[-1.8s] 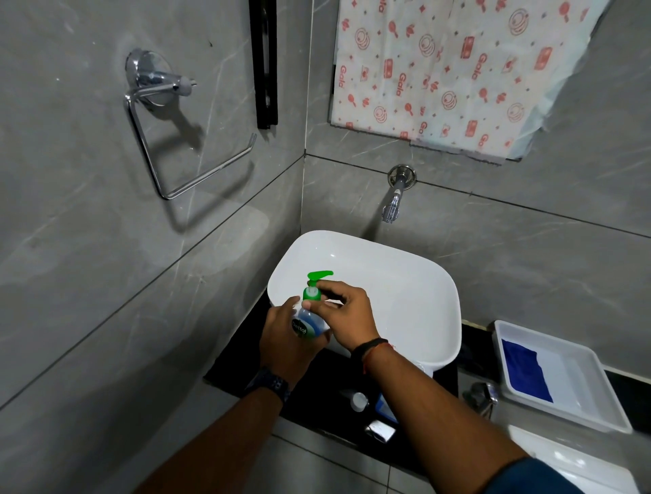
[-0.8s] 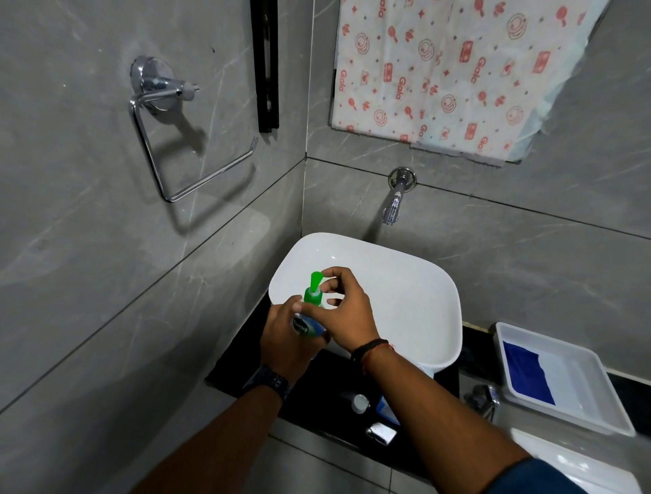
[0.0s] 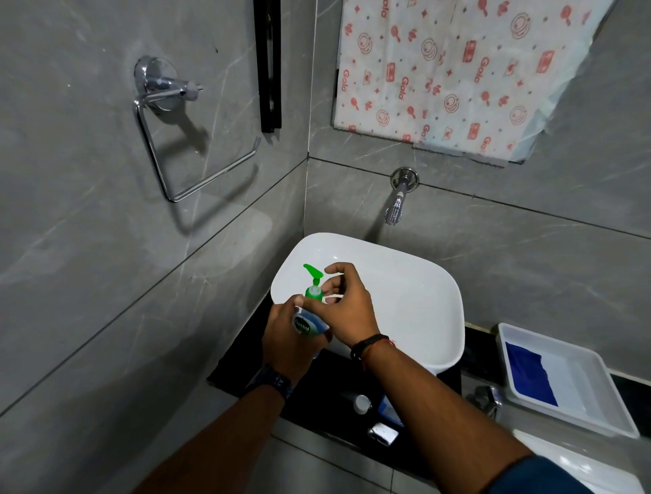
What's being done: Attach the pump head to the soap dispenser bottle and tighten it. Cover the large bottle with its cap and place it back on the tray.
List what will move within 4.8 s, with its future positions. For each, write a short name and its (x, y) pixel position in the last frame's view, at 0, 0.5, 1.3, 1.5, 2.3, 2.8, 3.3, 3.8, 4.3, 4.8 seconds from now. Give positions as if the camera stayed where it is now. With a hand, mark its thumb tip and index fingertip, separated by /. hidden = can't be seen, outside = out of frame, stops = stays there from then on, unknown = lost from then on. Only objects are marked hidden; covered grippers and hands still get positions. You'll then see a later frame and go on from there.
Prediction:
small soap dispenser bottle: (310, 321) (311, 322) (301, 317) (295, 319) (257, 343) (258, 350) stops
green pump head: (315, 279) (320, 280) (302, 280) (295, 289) (252, 322) (250, 330) stops
large bottle of blue liquid: (391, 410) (391, 410) (391, 410) (391, 410) (391, 410) (391, 410) (391, 410) (415, 392) (416, 396) (432, 379)
white bottle cap: (362, 404) (362, 404) (362, 404) (362, 404) (362, 404) (362, 404) (362, 404) (363, 404) (387, 354) (432, 341)
left hand: (327, 335)/(309, 304) (329, 336)/(315, 308) (324, 326)/(297, 303) (320, 326)/(291, 304) (280, 353)/(256, 322) (276, 353)/(234, 326) (334, 340)/(317, 329) (362, 409)/(358, 398) (409, 367)/(402, 346) (432, 351)/(444, 331)
right hand: (299, 297)/(321, 273) (300, 297)/(314, 286) (303, 273)/(293, 269) (300, 282)/(284, 284) (280, 389)/(287, 358) (278, 385)/(286, 355) (397, 333)/(400, 321) (401, 413)/(420, 371) (404, 407)/(422, 373) (419, 389)/(437, 349)

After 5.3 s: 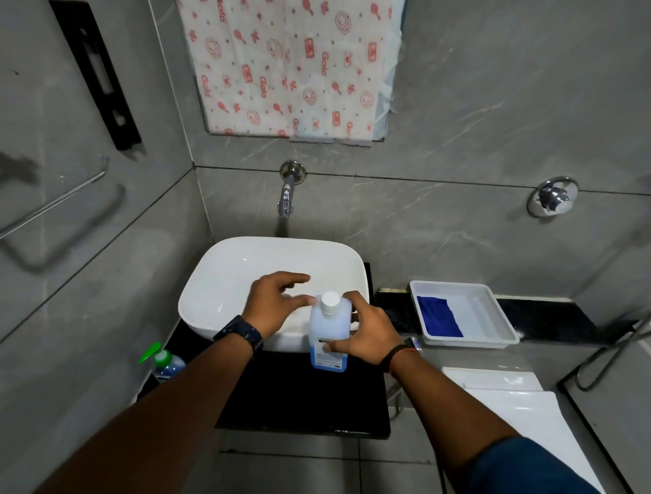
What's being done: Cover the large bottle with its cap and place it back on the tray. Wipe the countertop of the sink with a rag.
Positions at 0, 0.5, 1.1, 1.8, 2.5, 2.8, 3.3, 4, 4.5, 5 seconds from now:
large bottle of blue liquid: (330, 334) (328, 330) (327, 321) (405, 266) (479, 285) (474, 286) stops
white bottle cap: (331, 300) (326, 294) (319, 285) (428, 232) (490, 264) (485, 269) stops
blue rag: (438, 317) (438, 317) (438, 317) (438, 317) (438, 317) (438, 317) (435, 314) (446, 285) (374, 357) (341, 381)
left hand: (312, 297)/(310, 280) (342, 303)/(325, 289) (323, 316)/(322, 269) (410, 296)/(398, 273) (452, 304)/(428, 276) (436, 309)/(417, 283) (429, 304)/(417, 283) (434, 288)/(421, 261) (334, 377)/(328, 340) (260, 404)/(239, 360)
right hand: (324, 347)/(339, 304) (319, 340)/(334, 297) (322, 337)/(329, 288) (394, 263)/(426, 241) (472, 278)/(492, 272) (466, 280)/(486, 276) (438, 307)/(452, 314) (444, 280)/(451, 280) (381, 348)/(393, 344) (320, 396)/(321, 364)

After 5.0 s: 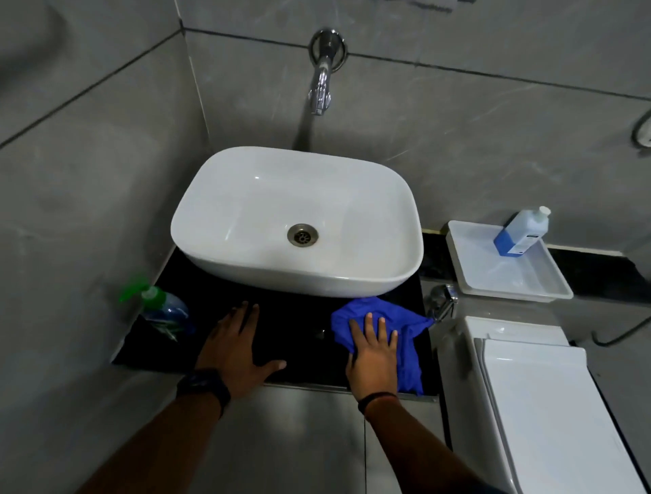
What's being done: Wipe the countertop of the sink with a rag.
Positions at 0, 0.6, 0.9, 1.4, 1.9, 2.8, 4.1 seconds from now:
blue rag: (381, 336) (287, 328) (331, 341) (383, 338) (334, 339) (321, 326) (469, 263)
left hand: (282, 358)/(252, 304) (256, 367)/(213, 315) (267, 370)/(232, 320) (278, 374)/(245, 324) (280, 378)/(234, 323) (304, 367)/(284, 322) (473, 269)/(459, 235)
right hand: (351, 349)/(353, 313) (267, 357)/(250, 324) (321, 372)/(299, 338) (338, 343)/(343, 308) (337, 372)/(307, 340) (356, 348)/(344, 323) (471, 248)/(478, 254)

